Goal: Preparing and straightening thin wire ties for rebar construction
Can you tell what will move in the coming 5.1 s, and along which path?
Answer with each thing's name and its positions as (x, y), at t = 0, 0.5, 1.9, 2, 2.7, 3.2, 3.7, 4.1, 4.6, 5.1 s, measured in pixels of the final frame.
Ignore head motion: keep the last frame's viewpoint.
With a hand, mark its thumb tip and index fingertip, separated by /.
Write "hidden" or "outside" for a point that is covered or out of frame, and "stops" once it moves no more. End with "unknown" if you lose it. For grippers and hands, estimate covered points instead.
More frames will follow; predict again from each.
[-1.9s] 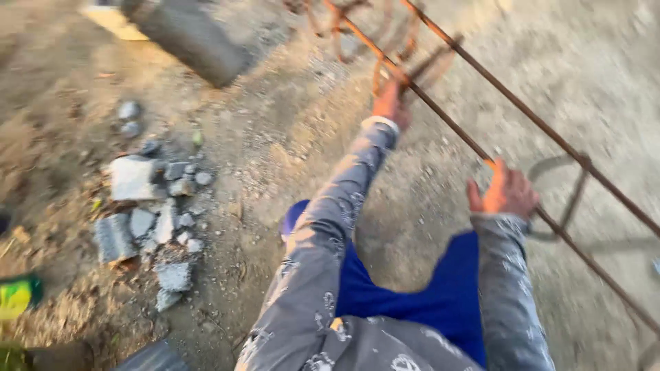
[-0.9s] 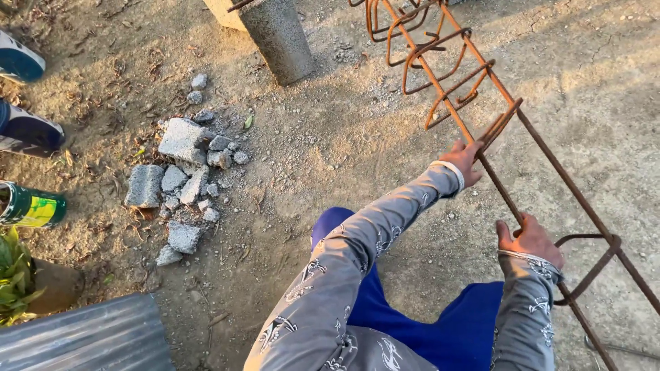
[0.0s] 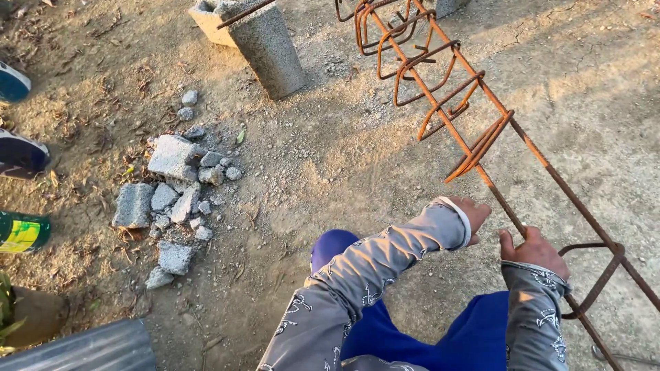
left hand: (472, 241)/(476, 214) (471, 243)/(476, 215) (454, 256)/(469, 227) (454, 257)/(468, 228) (451, 261)/(464, 231) (448, 262)/(462, 234) stops
right hand: (501, 231)/(526, 236) (504, 230)/(529, 235) (506, 242)/(525, 245) (503, 242)/(524, 245) (499, 244)/(518, 250) stops

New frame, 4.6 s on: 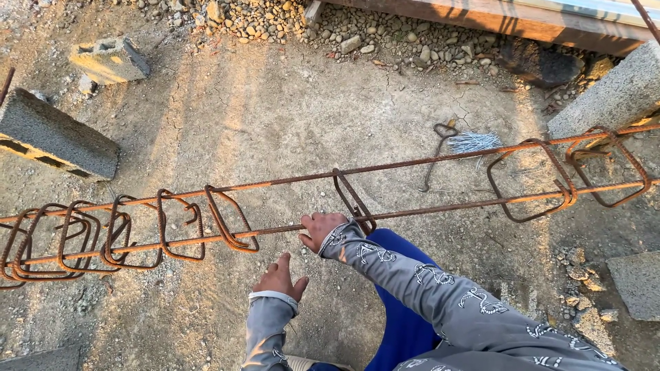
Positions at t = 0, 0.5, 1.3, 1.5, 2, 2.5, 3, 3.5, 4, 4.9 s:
left hand: (303, 282)/(284, 256) (304, 282)/(286, 256) (304, 282)/(286, 256) (305, 282)/(286, 256) (305, 281)/(286, 256) (306, 282)/(288, 255) (306, 277)/(286, 252) (303, 269)/(286, 259) (303, 275)/(283, 264) (306, 266)/(288, 257)
right hand: (299, 236)/(312, 224) (300, 236)/(310, 222) (300, 235)/(311, 223) (300, 235)/(310, 223) (299, 234)/(311, 223) (301, 235)/(312, 222) (300, 232)/(306, 218) (296, 232)/(307, 215) (299, 219)/(312, 201) (298, 215)/(308, 198)

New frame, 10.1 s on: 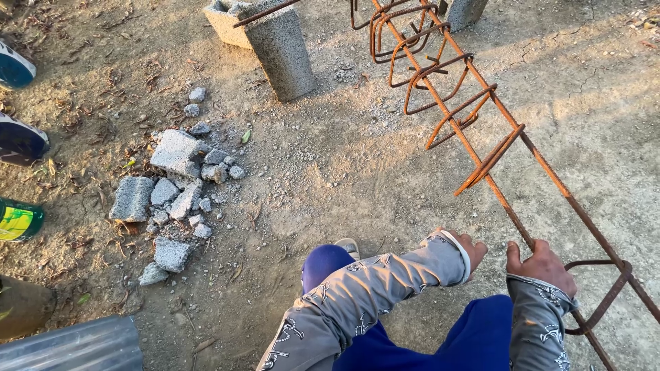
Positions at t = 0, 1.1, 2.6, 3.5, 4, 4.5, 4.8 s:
rusty square rebar stirrups (pair): (491, 160) (491, 160) (491, 160) (491, 160) (484, 177) (478, 192) (476, 202)
left hand: (465, 274)/(471, 250) (468, 276)/(472, 252) (484, 279)/(488, 271) (494, 238)/(517, 201) unknown
right hand: (512, 243)/(537, 249) (514, 243)/(537, 251) (528, 262)/(553, 273) (539, 280)/(582, 269) outside outside outside

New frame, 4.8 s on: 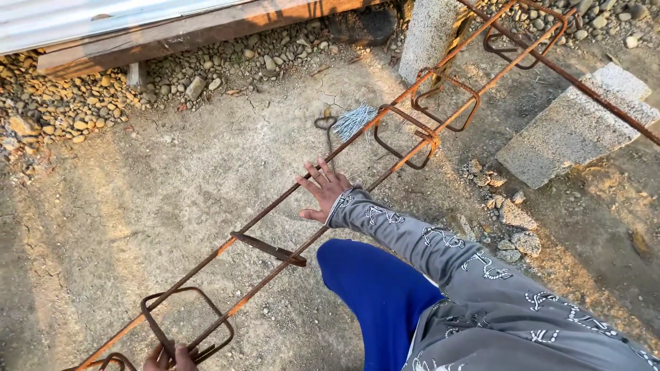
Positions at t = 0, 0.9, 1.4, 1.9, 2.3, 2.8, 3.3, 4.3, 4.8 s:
rusty square rebar stirrups (pair): (186, 326) (159, 324) (167, 322) (171, 322) (160, 324) (167, 324) (163, 307) (150, 306) (150, 306)
left hand: (177, 348)/(157, 348) (210, 343)/(181, 328) (215, 342)/(179, 330) (215, 341)/(179, 329) (216, 343)/(178, 330) (213, 348)/(177, 340) (199, 327)/(189, 326) (212, 323)/(183, 321) (212, 323)/(183, 321)
right hand: (302, 214)/(299, 177) (295, 216)/(292, 180) (305, 231)/(293, 182) (319, 238)/(296, 182) (323, 239)/(298, 183) (323, 235)/(297, 178) (333, 221)/(317, 174) (326, 211)/(312, 184) (330, 211)/(314, 185)

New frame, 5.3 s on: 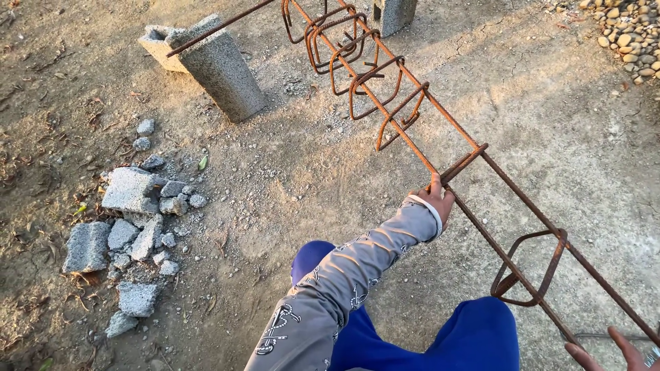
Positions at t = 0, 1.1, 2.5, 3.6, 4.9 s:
right hand: (564, 354)/(607, 335) (563, 358)/(607, 332) (558, 360)/(601, 335) (566, 348)/(634, 331) (567, 344)/(637, 338)

